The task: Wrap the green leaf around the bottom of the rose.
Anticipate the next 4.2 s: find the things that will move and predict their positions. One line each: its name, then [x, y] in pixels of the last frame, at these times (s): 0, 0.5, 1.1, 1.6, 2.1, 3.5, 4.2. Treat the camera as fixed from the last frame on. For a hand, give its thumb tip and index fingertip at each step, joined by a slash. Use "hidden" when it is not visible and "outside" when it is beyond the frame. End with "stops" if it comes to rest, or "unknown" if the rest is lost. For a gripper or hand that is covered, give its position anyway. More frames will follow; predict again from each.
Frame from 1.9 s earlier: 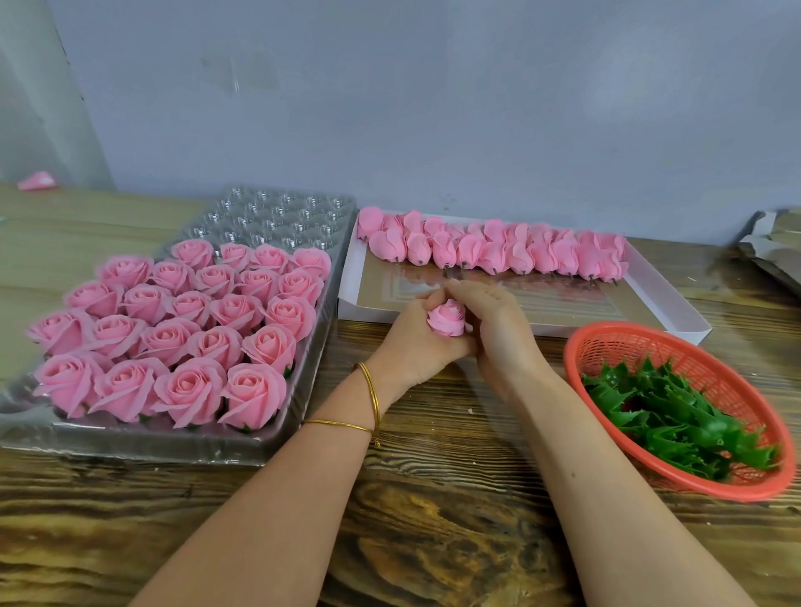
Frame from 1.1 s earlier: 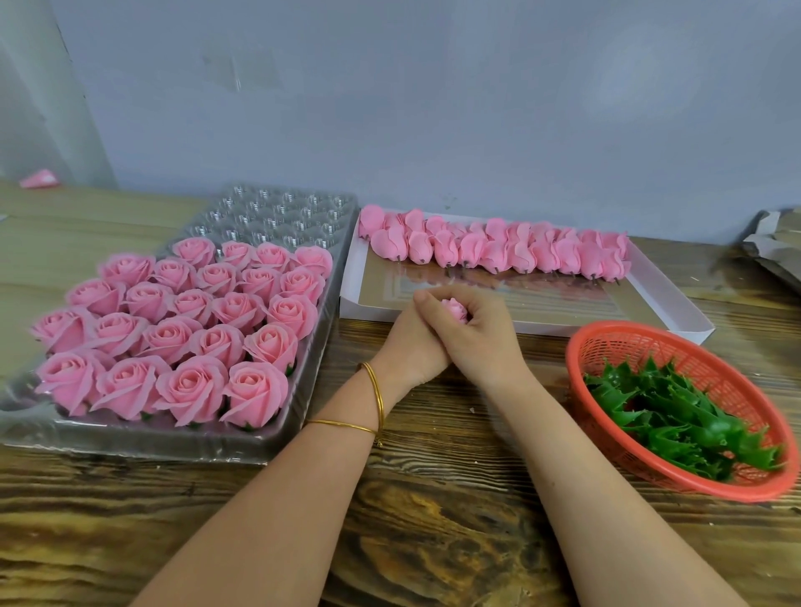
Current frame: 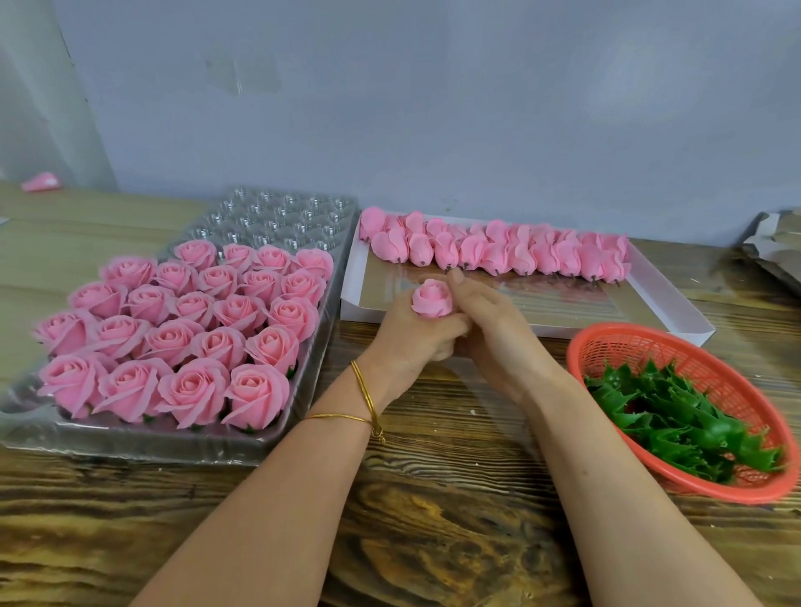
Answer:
pink rose with green leaf base: [432, 298] [429, 298] [413, 287] [413, 285] [418, 287] [425, 302] [429, 308]
left hand: [467, 323]/[471, 309] [472, 330]/[466, 319] [462, 301]/[458, 303] [462, 291]/[443, 300] [469, 296]/[454, 293] [449, 283]/[449, 260] [446, 306]/[453, 293]
right hand: [442, 271]/[412, 289] [435, 303]/[412, 281] [461, 311]/[434, 280] [425, 316]/[413, 300] [429, 322]/[410, 296] [436, 330]/[419, 291] [435, 334]/[437, 297]

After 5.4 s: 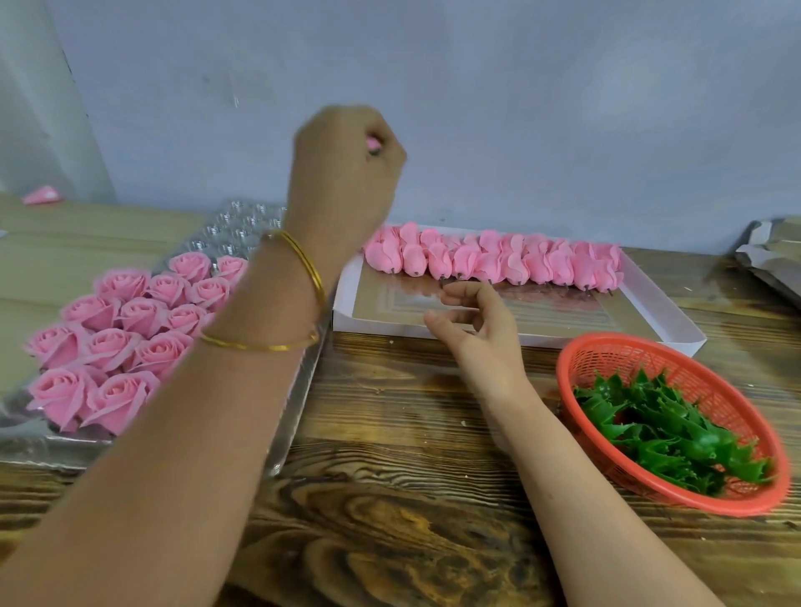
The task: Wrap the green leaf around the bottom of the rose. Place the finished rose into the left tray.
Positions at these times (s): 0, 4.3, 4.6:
pink rose with green leaf base: [373, 145] hidden [158, 261]
left hand: [382, 138]/[395, 149] [147, 278]/[165, 261] [162, 258]/[182, 241]
right hand: [427, 314]/[442, 290] [422, 329]/[420, 323] [422, 328]/[422, 324]

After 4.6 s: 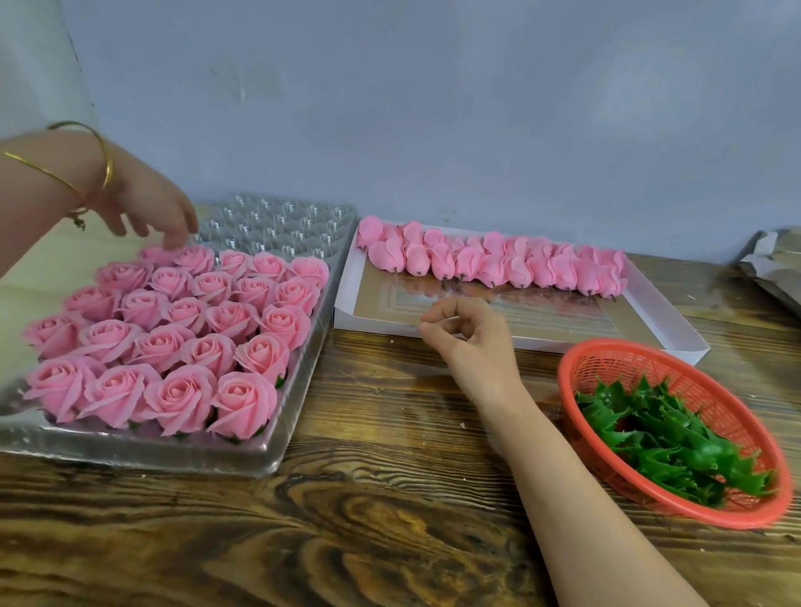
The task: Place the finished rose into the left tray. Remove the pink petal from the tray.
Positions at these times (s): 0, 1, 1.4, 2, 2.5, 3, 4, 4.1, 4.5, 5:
pink rose petal bud: [609, 283] [609, 283] [609, 283] [609, 283] [609, 283] [606, 273] [610, 274] [613, 275] [631, 242] [516, 177]
left hand: [164, 250]/[185, 234] [438, 272]/[442, 277] [409, 256]/[451, 301] [442, 283]/[455, 316] [442, 283]/[454, 316] [443, 284]/[454, 317] [443, 285]/[453, 316] [441, 284]/[453, 315] [441, 285]/[452, 317] [436, 285]/[447, 308]
right hand: [423, 328]/[424, 324] [450, 313]/[449, 301] [515, 283]/[517, 266] [648, 228]/[644, 221] [604, 279]/[615, 277] [602, 294]/[615, 292] [615, 281]/[632, 289] [630, 284]/[643, 291] [638, 243]/[654, 256] [528, 205]/[533, 209]

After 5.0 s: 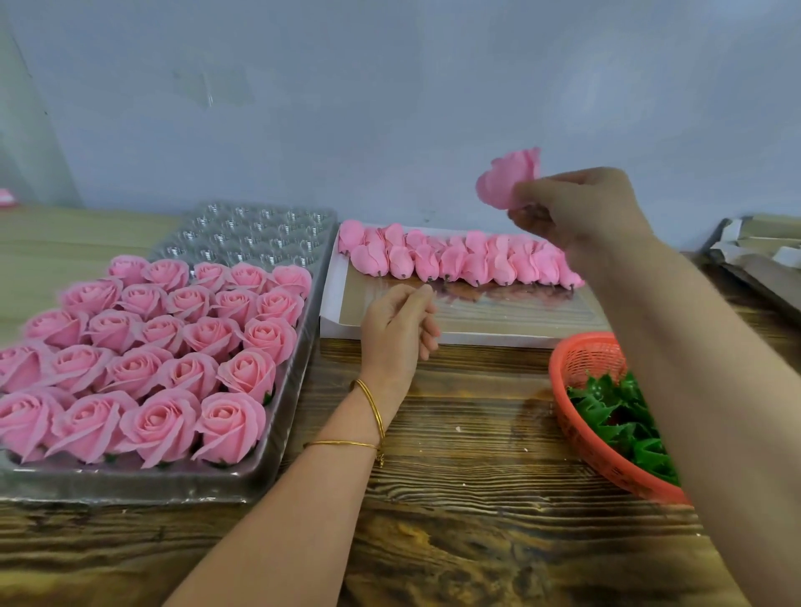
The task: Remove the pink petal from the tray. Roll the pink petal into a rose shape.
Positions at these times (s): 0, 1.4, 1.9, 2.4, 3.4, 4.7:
pink rose petal bud: [507, 179] [416, 297] [427, 303] [432, 311] [428, 319] [406, 299]
left hand: [424, 289]/[435, 312] [461, 303]/[455, 295] [465, 309]/[458, 313] [468, 330]/[461, 318] [473, 314]/[473, 317] [440, 286]/[437, 291]
right hand: [511, 204]/[516, 208] [420, 333]/[413, 304] [456, 308]/[439, 302] [442, 314]/[439, 319] [432, 297]/[436, 310] [408, 337]/[407, 282]

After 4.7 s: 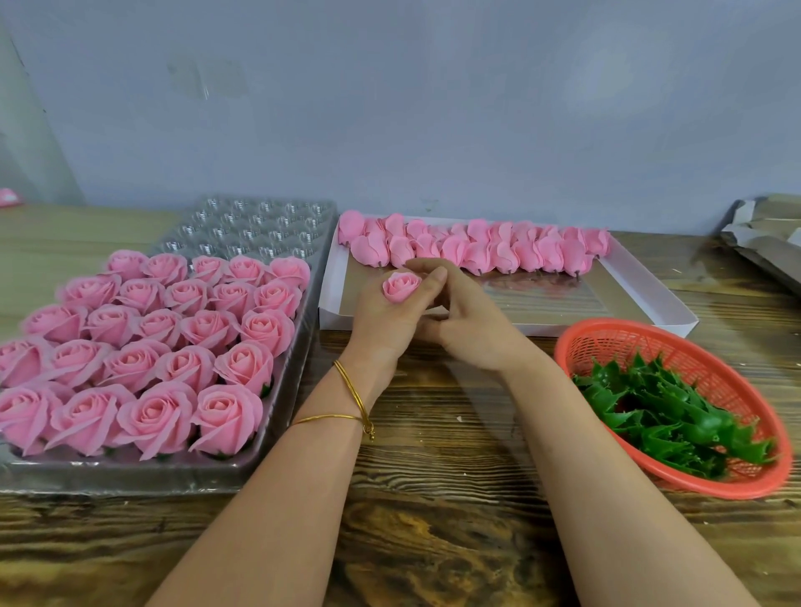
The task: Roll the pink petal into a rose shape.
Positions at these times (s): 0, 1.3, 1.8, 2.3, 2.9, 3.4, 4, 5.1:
pink rose petal bud: [400, 287] [402, 289] [401, 290] [401, 287] [398, 288] [402, 291] [402, 289] [410, 304]
left hand: [439, 274]/[436, 279] [438, 269]/[450, 277] [443, 277]/[443, 288] [439, 270]/[453, 277] [434, 262]/[454, 281] [448, 278]/[450, 291] [440, 276]/[452, 282] [452, 288]/[441, 309]
right hand: [408, 327]/[406, 271] [407, 324]/[413, 279] [413, 324]/[411, 272] [408, 323]/[417, 274] [403, 328]/[413, 273] [414, 325]/[412, 275] [414, 321]/[420, 270] [408, 296]/[423, 270]

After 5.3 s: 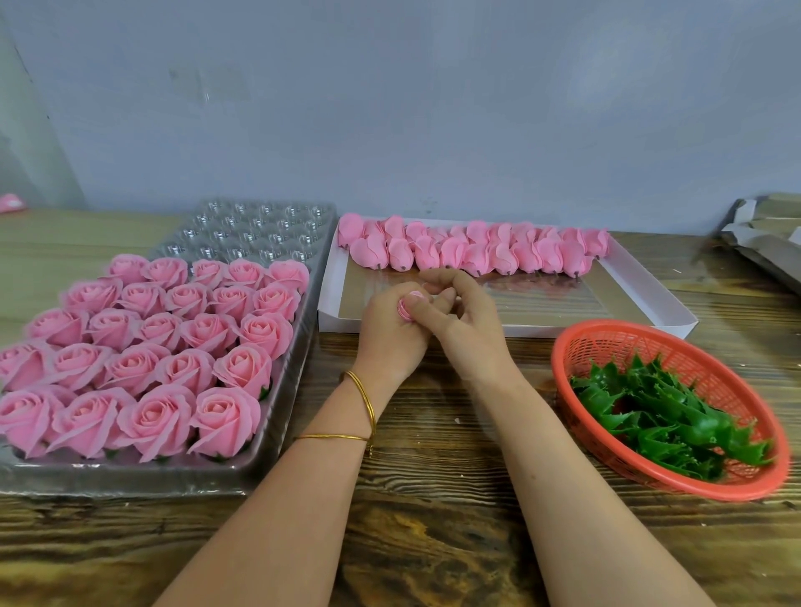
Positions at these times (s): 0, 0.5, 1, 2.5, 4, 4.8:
pink rose petal bud: [408, 307] [389, 293] [387, 290] [390, 293] [396, 293] [397, 293]
left hand: [448, 290]/[441, 310] [420, 270]/[419, 297] [420, 262]/[422, 283] [427, 262]/[427, 295] [439, 272]/[447, 286] [438, 270]/[444, 293]
right hand: [404, 301]/[417, 275] [432, 284]/[415, 287] [394, 330]/[399, 302] [397, 332]/[390, 300] [406, 323]/[390, 293] [407, 324]/[392, 295]

